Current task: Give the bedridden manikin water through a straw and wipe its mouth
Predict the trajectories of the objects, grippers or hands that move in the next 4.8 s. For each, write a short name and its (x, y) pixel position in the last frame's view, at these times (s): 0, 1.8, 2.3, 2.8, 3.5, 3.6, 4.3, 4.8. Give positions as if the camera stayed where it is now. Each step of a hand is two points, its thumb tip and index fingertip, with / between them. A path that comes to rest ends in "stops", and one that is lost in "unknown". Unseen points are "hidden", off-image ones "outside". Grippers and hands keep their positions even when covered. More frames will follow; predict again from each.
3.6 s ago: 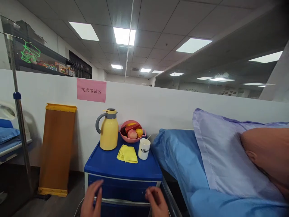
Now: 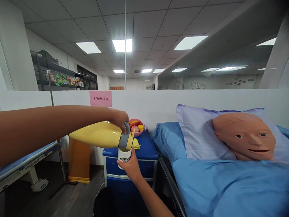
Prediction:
yellow thermos jug: (104, 134) (116, 132) (114, 134) stops
white cup with straw: (124, 157) hidden hidden (219, 182) (274, 176) (277, 175) (274, 179) (277, 179)
yellow cloth: (135, 144) (135, 144) (135, 144) (142, 145) (219, 163) (227, 160) (226, 167) (229, 169)
left hand: (126, 134)/(123, 128) (114, 118)/(112, 122) (132, 147)/(131, 139) (142, 147)/(143, 144) (213, 151)/(213, 151) (219, 152)/(222, 151) (219, 161)/(224, 159) (220, 161)/(225, 159)

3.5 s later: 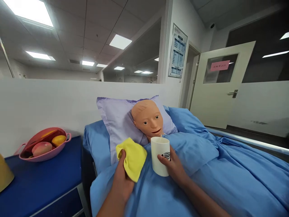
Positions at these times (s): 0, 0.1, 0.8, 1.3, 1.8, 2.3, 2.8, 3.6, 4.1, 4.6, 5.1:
white cup with straw: (161, 156) (162, 154) (161, 158) (162, 156) (165, 153) (164, 154) (165, 155) (162, 157) (162, 157) (162, 157) (177, 150)
yellow cloth: (132, 158) (138, 151) (139, 157) (140, 159) (140, 160) (140, 161) (140, 162) (140, 163) (140, 163) (140, 163) (137, 143)
left hand: (126, 149)/(129, 146) (131, 147)/(134, 142) (133, 155)/(138, 148) (133, 155)/(138, 149) (133, 157)/(138, 149) (132, 157)/(140, 151) unknown
right hand: (157, 151)/(157, 143) (159, 153)/(159, 144) (157, 155)/(156, 144) (161, 152)/(159, 143) (164, 148)/(161, 141) (163, 150)/(161, 143) (163, 150)/(161, 142) (160, 154)/(157, 144) (159, 155)/(157, 145) (160, 154)/(159, 146) (173, 146)/(176, 140)

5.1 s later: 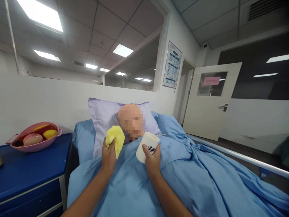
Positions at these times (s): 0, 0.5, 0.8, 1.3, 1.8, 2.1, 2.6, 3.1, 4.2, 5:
white cup with straw: (147, 148) (149, 147) (149, 147) (149, 147) (149, 147) (148, 147) (148, 147) (137, 154) (134, 155) (134, 155)
yellow cloth: (116, 139) (138, 128) (135, 133) (140, 130) (136, 136) (140, 135) (135, 138) (120, 155) (119, 157) (118, 157)
left hand: (115, 139)/(113, 133) (141, 133)/(147, 128) (139, 139)/(145, 136) (138, 136)/(145, 130) (138, 142)/(143, 137) (138, 139)/(144, 133) (135, 145)/(141, 140) (119, 148)/(121, 147) (116, 150)/(121, 148) (116, 150)/(121, 148)
right hand: (143, 144)/(149, 141) (148, 142)/(152, 141) (148, 142)/(151, 141) (147, 142)/(150, 141) (147, 142)/(151, 141) (146, 142)/(150, 141) (146, 143)/(149, 141) (134, 150)/(137, 144) (131, 151)/(133, 145) (131, 151)/(133, 144)

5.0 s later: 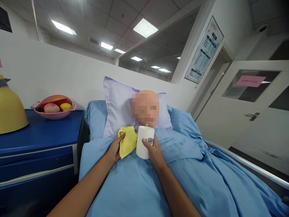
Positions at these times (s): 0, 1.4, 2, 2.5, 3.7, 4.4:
white cup with straw: (145, 142) (145, 143) (145, 143) (145, 143) (157, 140) (162, 139)
yellow cloth: (128, 140) (128, 141) (127, 141) (128, 141) (151, 112) (151, 122)
left hand: (126, 134)/(131, 132) (126, 134)/(130, 132) (126, 134)/(131, 133) (126, 134)/(131, 133) (149, 116)/(149, 107) (154, 130)/(157, 126)
right hand: (143, 138)/(145, 132) (143, 138)/(145, 132) (143, 138)/(145, 132) (143, 138)/(145, 133) (156, 135)/(160, 133) (163, 134)/(164, 133)

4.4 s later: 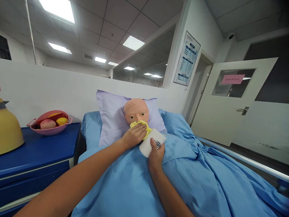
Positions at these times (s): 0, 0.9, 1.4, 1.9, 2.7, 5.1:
white cup with straw: (152, 143) (151, 143) (151, 143) (146, 144) (55, 142) (53, 137)
yellow cloth: (141, 128) (144, 131) (148, 126) (128, 128) (6, 145) outside
left hand: (144, 134)/(147, 131) (143, 136)/(145, 133) (146, 130)/(151, 127) (125, 132)/(131, 127) (28, 145)/(30, 145) unknown
right hand: (152, 137)/(154, 137) (151, 138)/(153, 137) (151, 138)/(153, 136) (145, 140)/(149, 138) (50, 141)/(64, 136) unknown

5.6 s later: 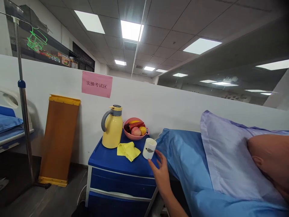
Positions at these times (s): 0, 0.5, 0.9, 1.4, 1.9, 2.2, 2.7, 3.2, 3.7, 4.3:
yellow thermos jug: (112, 128) (112, 128) (112, 130) (109, 131) (95, 128) (96, 134) (97, 136) (99, 131) (111, 130) (118, 132)
white cup with straw: (149, 149) (148, 147) (148, 148) (143, 156) (143, 180) (138, 198) (141, 211) (141, 209) (142, 211) outside
right hand: (148, 159)/(155, 152) (143, 145)/(150, 144) (143, 145)/(150, 145) (138, 152)/(145, 149) (134, 178)/(146, 166) (127, 198)/(143, 178) (127, 213)/(147, 186) (127, 216)/(149, 184) outside/(149, 188) outside/(157, 193)

